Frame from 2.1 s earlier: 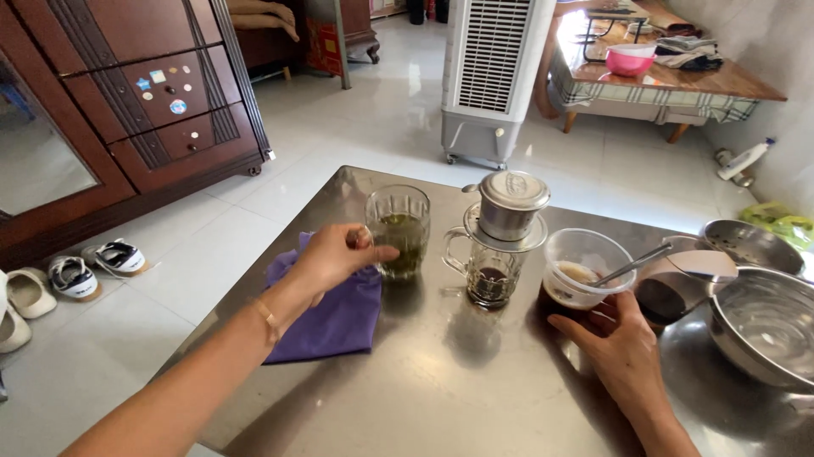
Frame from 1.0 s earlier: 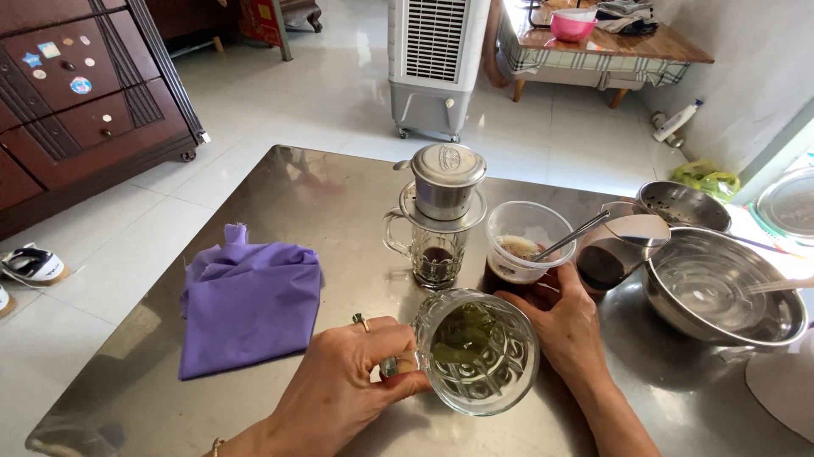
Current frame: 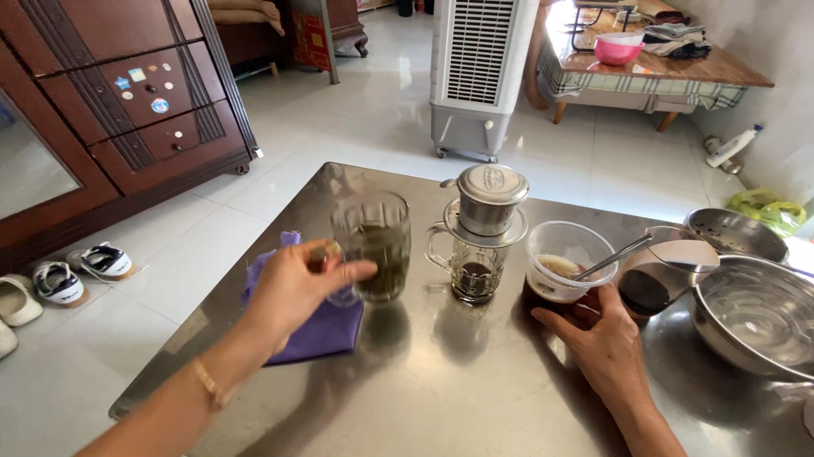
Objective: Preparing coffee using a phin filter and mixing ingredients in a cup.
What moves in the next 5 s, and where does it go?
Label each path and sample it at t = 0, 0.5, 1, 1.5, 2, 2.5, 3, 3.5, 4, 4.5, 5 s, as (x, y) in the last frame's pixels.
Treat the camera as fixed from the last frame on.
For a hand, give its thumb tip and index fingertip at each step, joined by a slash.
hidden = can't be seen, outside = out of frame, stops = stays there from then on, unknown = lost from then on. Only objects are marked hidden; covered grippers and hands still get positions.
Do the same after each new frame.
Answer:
glass mug of green tea: (374, 246) (376, 208) (378, 208) stops
left hand: (367, 272)/(325, 284) (378, 219)/(341, 233) (379, 223)/(348, 235) (376, 246)/(370, 236) (549, 346)/(554, 347) (544, 351)/(538, 346) (552, 344)/(528, 348) (545, 359)/(523, 352) (407, 269)/(402, 262) (439, 261)/(437, 248) (438, 260)/(439, 244)
right hand: (538, 315)/(578, 274) (538, 315)/(577, 271) (538, 315)/(578, 271) (540, 314)/(580, 277) (556, 313)/(581, 282) (551, 315)/(579, 283) stops

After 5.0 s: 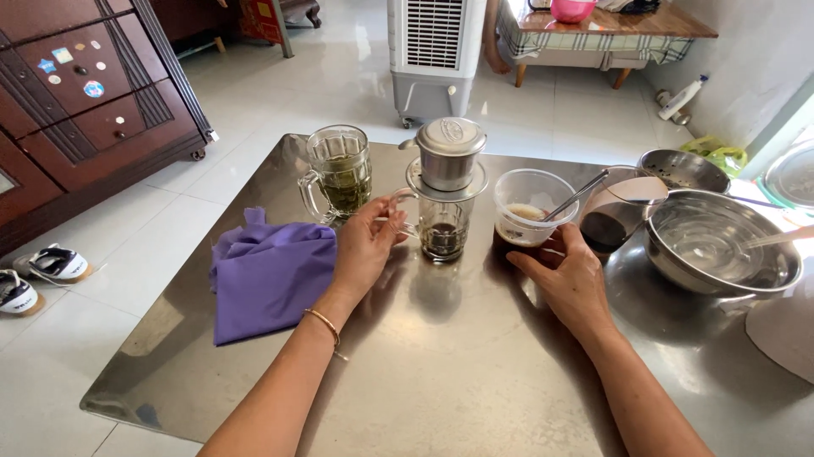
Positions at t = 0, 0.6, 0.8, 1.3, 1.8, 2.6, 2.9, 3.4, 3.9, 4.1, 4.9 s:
glass mug with coffee: (444, 226) (442, 226) (442, 224) (430, 224) (426, 222) (456, 179) (461, 186) (454, 194) (439, 219) (437, 223) (438, 230)
metal phin filter: (448, 166) (445, 167) (441, 164) (429, 163) (424, 160) (453, 78) (465, 65) (459, 76) (436, 137) (435, 151) (441, 172)
round metal phin lid: (450, 135) (448, 135) (443, 133) (430, 133) (426, 130) (455, 33) (470, 9) (464, 23) (437, 100) (437, 116) (442, 138)
left hand: (403, 214)/(404, 200) (461, 237)/(413, 201) (469, 229)/(416, 198) (454, 238)/(412, 197) (445, 235)/(409, 193) (460, 181)/(454, 130) (466, 190)/(465, 133) (459, 197)/(459, 145) (442, 221)/(441, 178) (447, 229)/(440, 189) (451, 234)/(439, 185)
right hand: (513, 258)/(541, 226) (514, 257)/(540, 226) (515, 257)/(542, 226) (523, 253)/(555, 219) (534, 268)/(555, 253) (532, 266)/(540, 258) stops

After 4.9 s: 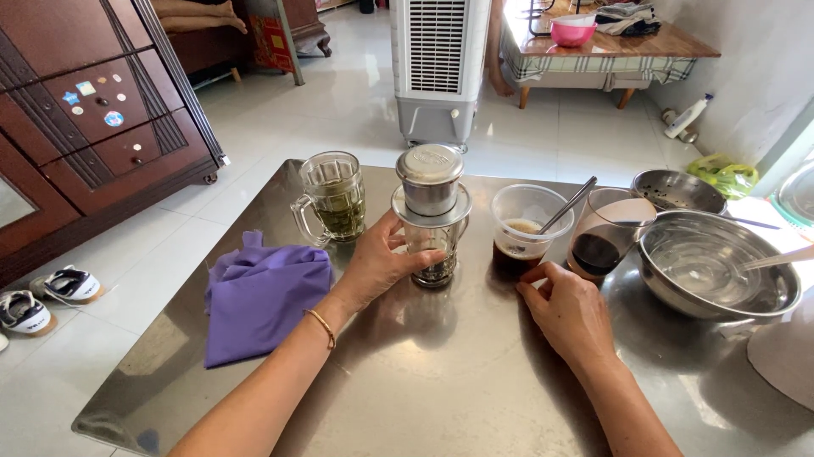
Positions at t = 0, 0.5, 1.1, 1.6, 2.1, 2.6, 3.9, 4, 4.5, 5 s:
glass mug with coffee: (431, 251) (430, 251) (432, 251) (440, 262) (463, 323) (457, 334) stops
metal phin filter: (431, 194) (431, 194) (431, 194) (439, 206) (472, 260) stops
round metal phin lid: (429, 163) (431, 162) (430, 162) (441, 175) (477, 229) (474, 211) (431, 187) (431, 188) (470, 237) (477, 275)
left hand: (439, 257)/(428, 208) (441, 259)/(422, 204) (437, 267)/(419, 226) (452, 281)/(427, 238) (473, 335)/(434, 267) (422, 214)/(421, 169) (398, 191)/(395, 195) (399, 192)/(394, 196) (414, 206)/(402, 191) (421, 224)/(422, 202)

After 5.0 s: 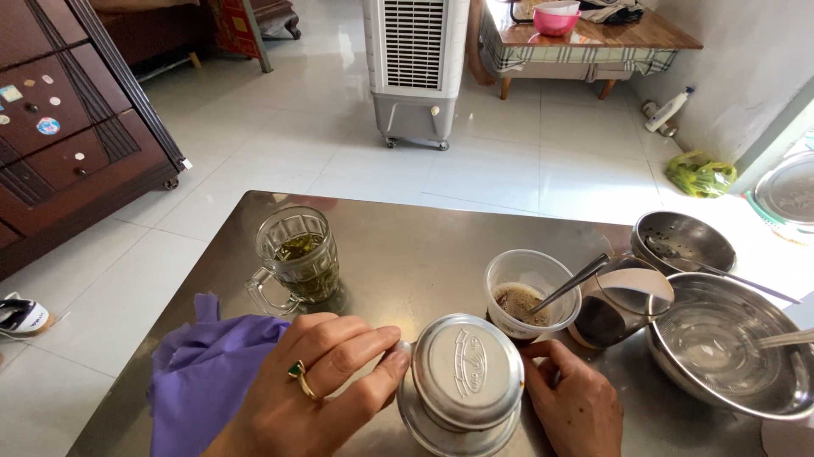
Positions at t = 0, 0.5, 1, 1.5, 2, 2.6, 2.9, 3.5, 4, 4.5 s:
glass mug with coffee: (445, 420) (445, 420) (446, 425) (420, 356) (416, 365) stops
metal phin filter: (462, 404) (462, 404) (457, 399) (418, 319) stops
round metal phin lid: (467, 367) (458, 354) (446, 334) (411, 269) (411, 288) stops
purple cloth: (209, 376) (209, 376) (209, 376) (209, 376) (209, 376) (335, 417) (454, 431) (543, 430) outside (313, 375)
left hand: (395, 374)/(396, 354) (351, 374)/(341, 353) outside/(427, 371) (450, 374)/(395, 326) (381, 405)/(335, 344) outside/(343, 445) outside/(464, 456) outside outside (336, 415)/(361, 346)
right hand: (519, 355)/(530, 351) (520, 360)/(530, 357) (513, 364)/(528, 361) (512, 374)/(529, 369) (503, 379)/(533, 378) (505, 379)/(530, 378) (509, 376)/(532, 375) (540, 356)/(537, 334) (509, 382)/(533, 375) (509, 383)/(533, 376)

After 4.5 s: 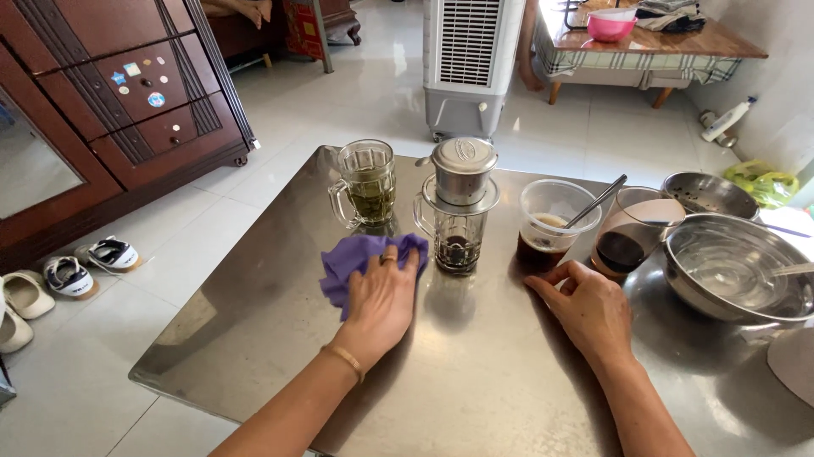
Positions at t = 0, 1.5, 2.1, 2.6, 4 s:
purple cloth: (370, 267) (266, 272) (270, 279) stops
left hand: (388, 292)/(411, 245) (318, 294)/(306, 243) (558, 318)/(553, 290) (466, 272)/(486, 283) (422, 205)/(401, 168)

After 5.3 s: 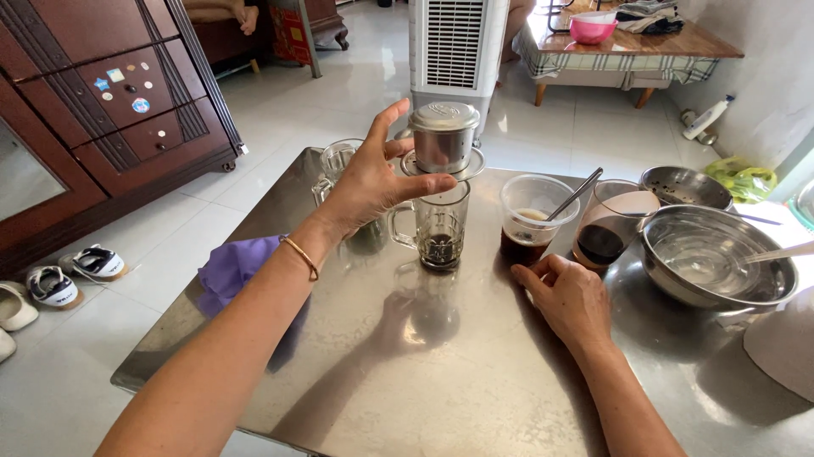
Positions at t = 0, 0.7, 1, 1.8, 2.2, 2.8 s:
metal phin filter: (444, 147) (449, 142) (452, 143) (447, 167) (446, 177) (441, 179)
round metal phin lid: (445, 117) (451, 110) (454, 111) (449, 136) (449, 147) (443, 149)
left hand: (445, 193)/(405, 103) (446, 185)/(415, 97) (449, 190)/(416, 100) (450, 211)/(419, 122) (452, 220)/(421, 132) (446, 220)/(403, 126)

